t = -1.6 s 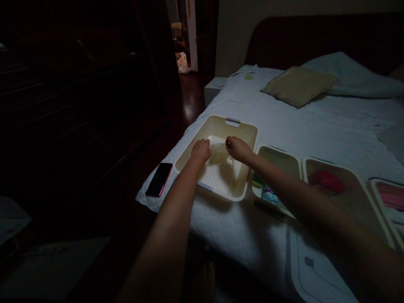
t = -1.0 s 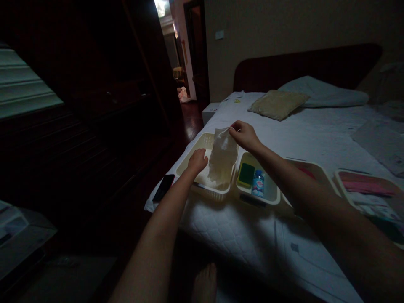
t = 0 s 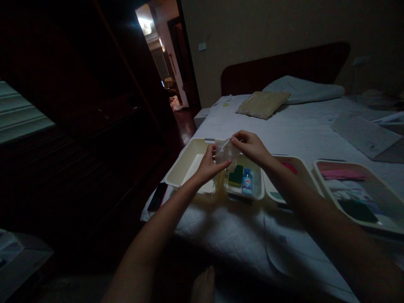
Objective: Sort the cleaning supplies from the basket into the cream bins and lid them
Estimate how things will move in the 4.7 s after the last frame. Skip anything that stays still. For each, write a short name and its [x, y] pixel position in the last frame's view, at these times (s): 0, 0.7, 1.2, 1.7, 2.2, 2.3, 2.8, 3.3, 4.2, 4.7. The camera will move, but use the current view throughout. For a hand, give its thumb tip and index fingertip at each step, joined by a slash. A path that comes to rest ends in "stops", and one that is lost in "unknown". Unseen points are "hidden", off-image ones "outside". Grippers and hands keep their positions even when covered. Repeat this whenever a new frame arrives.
white disposable glove: [224, 155] [216, 164] [214, 164] [216, 164] [219, 161] [220, 160] [216, 160] [218, 160] [235, 159] [235, 160]
left hand: [231, 161]/[221, 149] [217, 148]/[216, 151] [215, 147]/[214, 149] [217, 149]/[216, 152] [213, 141]/[213, 146] [213, 141]/[212, 144] [213, 141]/[208, 142] [216, 139]/[210, 139] [213, 140]/[226, 158] [226, 155]/[228, 157]
right hand: [230, 140]/[231, 142] [230, 138]/[230, 137] [222, 152]/[222, 145] [227, 145]/[230, 145] [231, 138]/[231, 137] [231, 137]/[230, 136] [229, 140]/[229, 134] [223, 149]/[223, 145] [231, 142]/[233, 142] [232, 142]/[234, 143]

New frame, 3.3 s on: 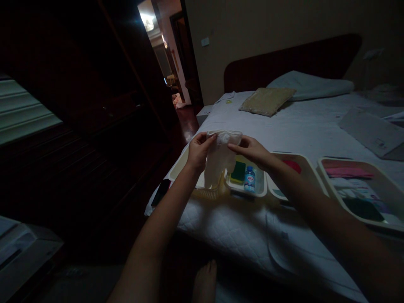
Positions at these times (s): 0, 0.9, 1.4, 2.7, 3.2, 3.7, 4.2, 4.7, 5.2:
white disposable glove: [220, 157] [238, 155] [238, 156] [227, 161] [228, 153] [225, 155] [221, 161] [227, 157] [230, 157]
left hand: [219, 135]/[213, 135] [215, 137]/[228, 154] [229, 152]/[231, 154] [222, 153]/[223, 147] [219, 150]/[222, 148] [207, 151]/[215, 149] [212, 153]/[219, 151] [215, 143]/[221, 145] [228, 154]/[225, 146]
right hand: [226, 146]/[226, 142] [234, 138]/[236, 138] [235, 139]/[237, 139] [240, 152]/[235, 147] [240, 149]/[237, 151] [252, 149]/[244, 153] [232, 150]/[232, 141] [234, 147]/[238, 147] [235, 148]/[240, 144]

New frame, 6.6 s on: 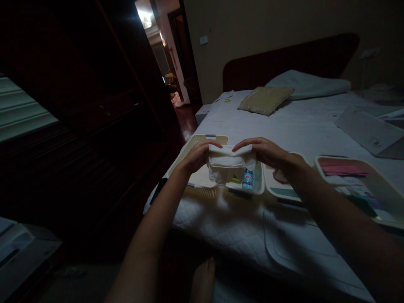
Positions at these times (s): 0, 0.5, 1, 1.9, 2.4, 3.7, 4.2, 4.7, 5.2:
left hand: [216, 149]/[220, 148] [224, 155]/[222, 149] [222, 153]/[219, 146] [226, 157]/[225, 150] [224, 154]/[220, 146] [218, 158]/[217, 157] [217, 150]/[224, 150] [227, 163]/[230, 161] [234, 162]/[232, 162]
right hand: [246, 154]/[235, 152] [236, 156]/[231, 153] [234, 152]/[229, 147] [235, 152]/[234, 147] [238, 155]/[238, 145] [241, 145]/[239, 156] [236, 158]/[235, 149] [238, 160]/[234, 154] [239, 149]/[238, 137]

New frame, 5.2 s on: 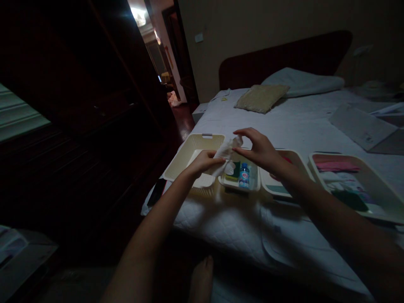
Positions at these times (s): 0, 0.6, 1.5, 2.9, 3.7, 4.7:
white disposable glove: [225, 154] [220, 159] [225, 161] [228, 150] [225, 151] [235, 165]
left hand: [228, 161]/[227, 161] [230, 158]/[228, 158] [224, 165]/[230, 160] [222, 143]/[222, 142] [228, 153]/[222, 147] [233, 170]/[232, 162]
right hand: [234, 148]/[232, 136] [226, 155]/[221, 155] [225, 157]/[224, 157] [231, 144]/[232, 143] [232, 148]/[232, 143] [242, 167]/[240, 164]

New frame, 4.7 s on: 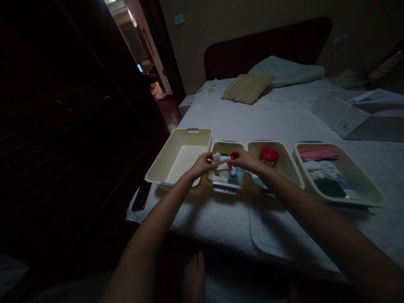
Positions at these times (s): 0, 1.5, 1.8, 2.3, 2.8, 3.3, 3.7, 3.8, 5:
white disposable glove: [221, 162] [225, 174] [225, 175] [218, 176] stops
white spray trigger nozzle with tube: hidden [203, 155] [203, 155] [203, 155] [203, 155] hidden hidden hidden [192, 148]
left hand: [220, 167]/[218, 158] [222, 174]/[222, 173] [221, 174]/[222, 175] [220, 170]/[222, 172] [196, 166]/[198, 163] [183, 163]/[183, 157] stops
right hand: [229, 163]/[227, 160] [227, 175]/[224, 173] [226, 174]/[225, 172] [229, 162]/[229, 162] [215, 159]/[217, 158] [195, 158]/[195, 155] [194, 156]/[195, 155] [194, 154]/[195, 154] [193, 151]/[193, 148]

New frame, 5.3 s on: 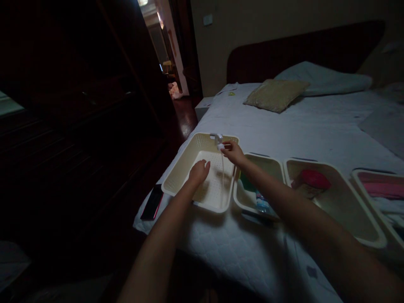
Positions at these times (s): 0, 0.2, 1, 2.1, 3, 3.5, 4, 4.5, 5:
white spray trigger nozzle with tube: [218, 142] [223, 136] [243, 141] [304, 154] [297, 160] [287, 166] [278, 162] [291, 174] [289, 172]
left hand: [209, 162]/[208, 165] [215, 147]/[217, 157] [246, 157]/[234, 152] [269, 184]/[260, 179] [283, 187]/[281, 171] [278, 181]/[279, 175] [278, 172]/[270, 168] [291, 184]/[284, 179] [292, 187]/[278, 179]
right hand: [221, 150]/[220, 145] [225, 146]/[227, 140] [253, 153]/[248, 142] [304, 155]/[298, 150] [294, 158]/[299, 153] [285, 160]/[288, 158] [302, 152]/[296, 152] [293, 164]/[294, 161] [295, 162]/[294, 160]

